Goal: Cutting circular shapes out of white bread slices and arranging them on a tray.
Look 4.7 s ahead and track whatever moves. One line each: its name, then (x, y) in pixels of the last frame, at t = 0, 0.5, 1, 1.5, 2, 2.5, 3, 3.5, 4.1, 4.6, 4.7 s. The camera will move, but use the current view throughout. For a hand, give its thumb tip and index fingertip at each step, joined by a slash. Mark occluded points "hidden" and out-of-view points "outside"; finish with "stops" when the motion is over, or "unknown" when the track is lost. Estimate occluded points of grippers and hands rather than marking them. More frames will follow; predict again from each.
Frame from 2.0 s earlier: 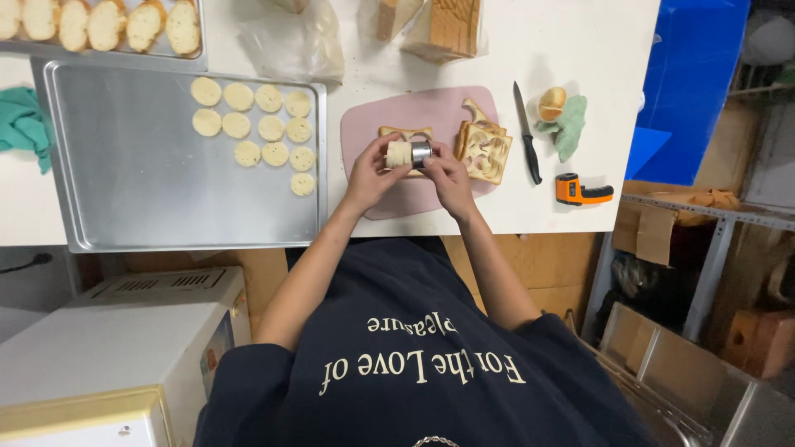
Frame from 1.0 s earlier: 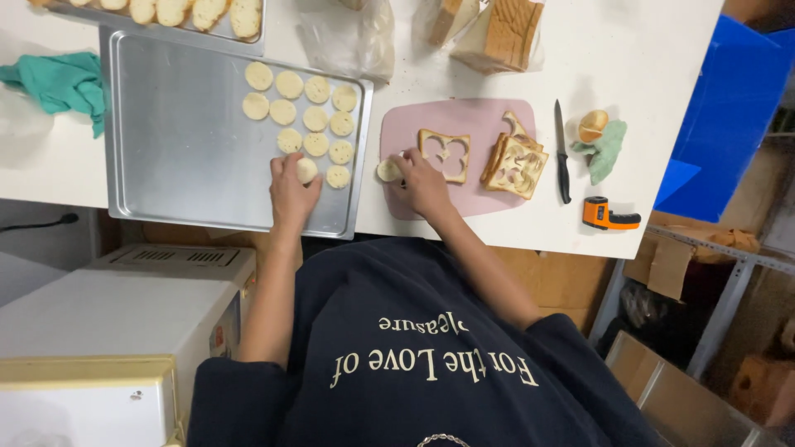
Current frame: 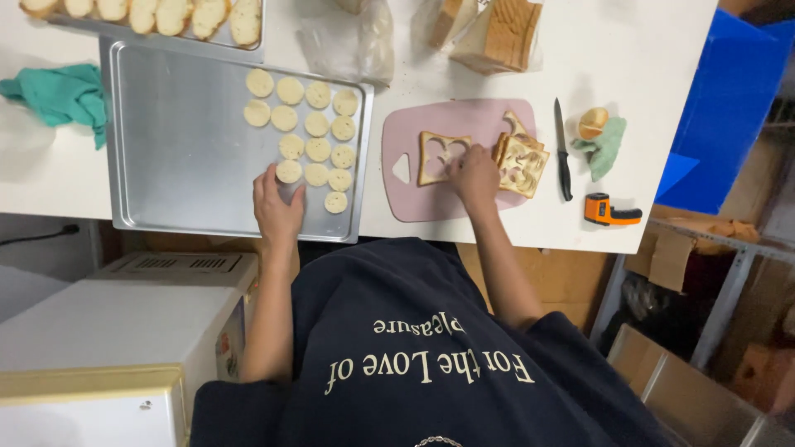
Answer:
metal ring cutter: hidden hidden hidden hidden hidden hidden hidden (441, 178) (498, 161) (466, 151) (462, 150)
white bread slices with round holes: (443, 159) (489, 163) (518, 169) stops
stacked white bread slices: (452, 22) (452, 22) (452, 22) (452, 22) (452, 22) (452, 22) (452, 22) (471, 3) (473, 77) (436, 146) (443, 145)
small bread round: (288, 170) (284, 171) (283, 168) (303, 181) (287, 183) (317, 191) hidden hidden (316, 191) stops
left hand: (303, 188)/(276, 164) (296, 180)/(276, 166) (291, 180)/(278, 155) (306, 193)/(301, 172) (294, 191)/(283, 175) (327, 204)/(314, 180) (471, 42)/(475, 37) outside (453, 83)/(447, 60) (424, 160)/(400, 116) (431, 167)/(415, 100)
right hand: (449, 162)/(465, 156) (510, 169)/(517, 169) (541, 172)/(556, 170) (539, 169)/(553, 168) (540, 168)/(552, 168) (552, 164)/(552, 166) (490, 184)/(492, 182) (437, 183)/(439, 157) (507, 140)/(518, 118) (458, 153)/(462, 150) (468, 150)/(468, 150)

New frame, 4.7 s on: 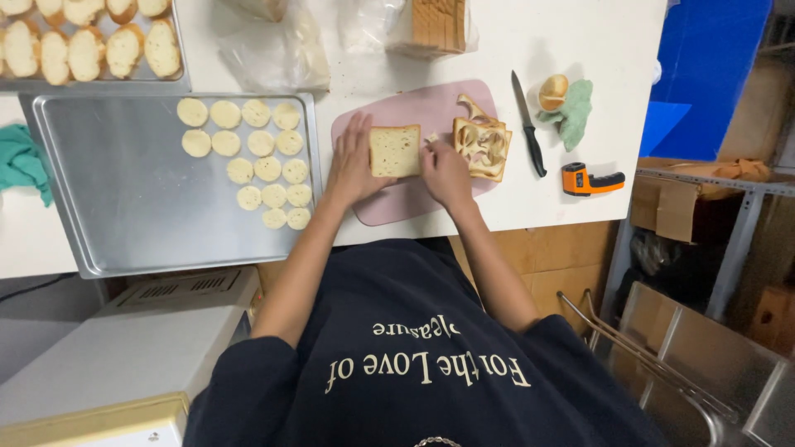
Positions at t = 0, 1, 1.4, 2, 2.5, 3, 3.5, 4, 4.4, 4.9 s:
metal ring cutter: (419, 150) (384, 149) (384, 148) (384, 148) (385, 147) (391, 153) (414, 146) (386, 162) (389, 164) (400, 148)
stacked white bread slices: (395, 151) (384, 166) (393, 159) (393, 159) (391, 157) (387, 163) (391, 158) (383, 157) stops
small bread round: hidden hidden hidden hidden hidden hidden hidden (367, 165) (317, 177) (207, 181)
left hand: (391, 173)/(357, 110) (390, 185)/(372, 125) (393, 185)/(366, 131) (387, 197)/(365, 136) (392, 188)/(367, 129) (387, 192)/(374, 133) (384, 163)/(368, 137) (363, 172)/(361, 153) (310, 176)/(315, 158) (208, 184)/(194, 177)
right hand: (425, 150)/(427, 149) (373, 162)/(386, 119) (356, 114)/(374, 81) (360, 124)/(367, 93) (385, 165)/(376, 137) (385, 164)/(391, 138) (417, 155)/(428, 144) (395, 163)/(390, 159) (405, 157)/(386, 162) (399, 162)/(405, 131)

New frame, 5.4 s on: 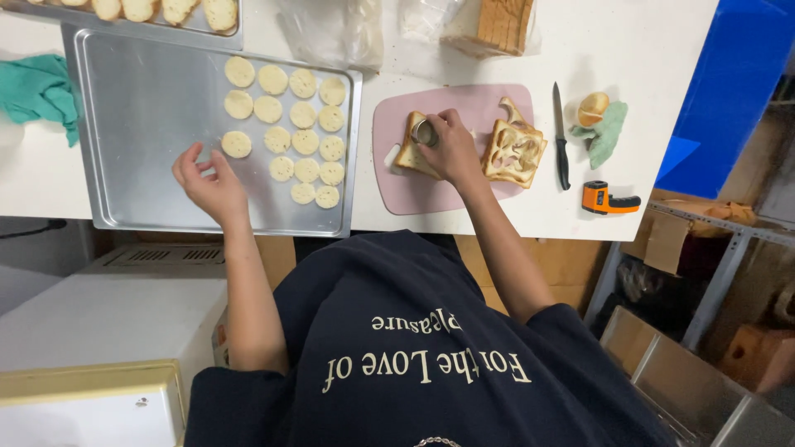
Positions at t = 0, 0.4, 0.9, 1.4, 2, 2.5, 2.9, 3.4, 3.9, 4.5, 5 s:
metal ring cutter: (425, 132) (423, 137) (422, 138) (441, 149) (456, 150) (447, 148) (449, 145) hidden hidden (443, 146) (446, 142)
small bread round: hidden hidden hidden (423, 147) (240, 183) (229, 188) (228, 191) (227, 195) (247, 186) (245, 169) (245, 169)
left hand: (221, 154)/(205, 145) (401, 172)/(392, 153) (412, 171)/(401, 158) (418, 159)/(415, 141) (250, 183)/(233, 175) (231, 191)/(214, 184) (260, 170)/(243, 158) (233, 212)/(195, 196) (258, 198)/(230, 181) (405, 191)/(420, 164) (413, 189)/(417, 162)
right hand: (422, 145)/(428, 116) (421, 152)/(420, 121) (412, 147)/(429, 128) (450, 150)/(442, 147) (449, 164)/(461, 135) (440, 161)/(451, 132) (440, 159)/(455, 130) (418, 119)/(438, 84) (415, 124)/(433, 93) (443, 159)/(435, 136) (444, 149)/(456, 130)

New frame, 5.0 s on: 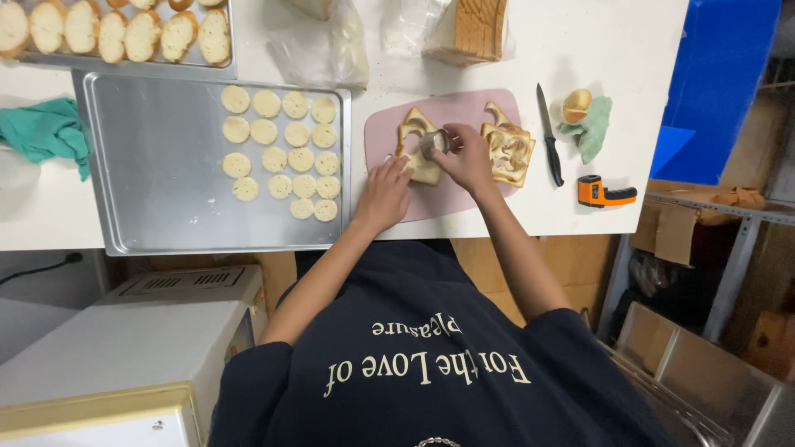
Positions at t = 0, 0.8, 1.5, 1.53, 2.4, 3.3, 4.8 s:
metal ring cutter: (436, 144) (431, 167) (429, 168) (429, 167) hidden (423, 170) (430, 156)
small bread round: hidden (413, 168) (258, 207) (257, 210) (271, 214) stops
small bread round: hidden (404, 167) (239, 218) (237, 219) (248, 217) (238, 217) (238, 217)
left hand: (408, 192)/(410, 166) (413, 170)/(413, 160) (257, 210)/(246, 204) (253, 213)/(243, 207) (257, 217)/(249, 215) (388, 192)/(401, 169) (382, 179)/(383, 166)
right hand: (434, 150)/(444, 131) (444, 170)/(441, 156) (429, 184)/(433, 155) (428, 184)/(432, 155) (398, 154)/(405, 119) (434, 144)/(439, 126) (441, 155)/(442, 146)

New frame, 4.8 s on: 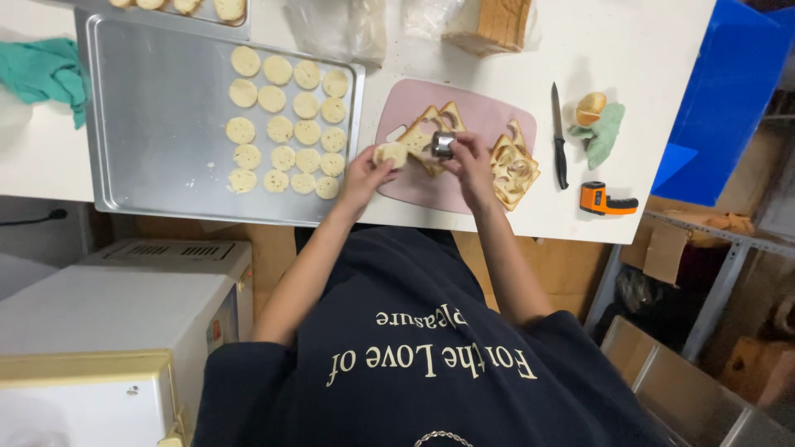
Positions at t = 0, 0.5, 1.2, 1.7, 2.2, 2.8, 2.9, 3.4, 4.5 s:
metal ring cutter: (442, 145) (417, 141) (414, 144) (464, 150) (424, 165) hidden hidden hidden (563, 189)
stacked white bread slices: (431, 138) (431, 138) (431, 138) (431, 138) (431, 138) (432, 141) (434, 140) (473, 145) (500, 158)
small bread round: (395, 154) (202, 170) (208, 171) (215, 154) stops
small bread round: (386, 156) (189, 178) (186, 166) (189, 146) (206, 133) (203, 124) stops
left hand: (391, 162)/(393, 149) (204, 172)/(193, 167) (195, 164)/(190, 159) (191, 151)/(179, 144) (197, 144)/(178, 127) (411, 154)/(399, 131) (419, 158)/(404, 133) (449, 142)/(451, 115) outside
right hand: (453, 145)/(455, 137) (410, 155)/(419, 124) (408, 158)/(415, 128) (453, 149)/(451, 149) (417, 170)/(421, 160) (459, 142)/(475, 131) (452, 145)/(467, 134) (492, 156)/(502, 152) (553, 175)/(556, 178)

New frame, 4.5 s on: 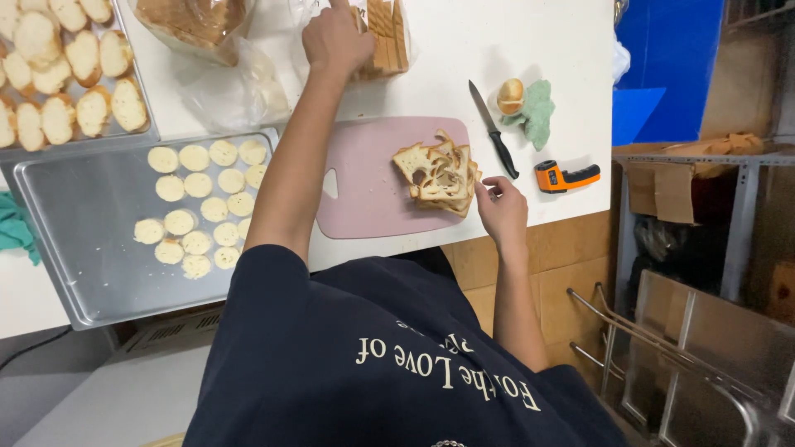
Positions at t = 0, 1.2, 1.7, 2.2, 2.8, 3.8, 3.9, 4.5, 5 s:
metal ring cutter: (492, 192) hidden (390, 213) (390, 190) (369, 186) hidden hidden (362, 183) (364, 185)
stacked white bread slices: hidden (361, 192) (360, 201) (365, 195) (365, 197) (362, 206) (362, 209) (365, 203) (366, 199)
left hand: (366, 33)/(339, 13) (357, 211)/(320, 173) (347, 231)/(343, 172) (353, 228)/(348, 174) (354, 228)/(347, 174) (355, 231)/(345, 179) (354, 232)/(345, 181) (357, 228)/(344, 176) (356, 226)/(343, 173)
right hand: (476, 184)/(484, 183) (377, 215)/(389, 187) (378, 225)/(389, 211) (373, 200)/(384, 180) (366, 198)/(363, 163) (345, 155)/(349, 128) (343, 158)/(347, 129) (358, 189)/(354, 166) (369, 198)/(355, 175)

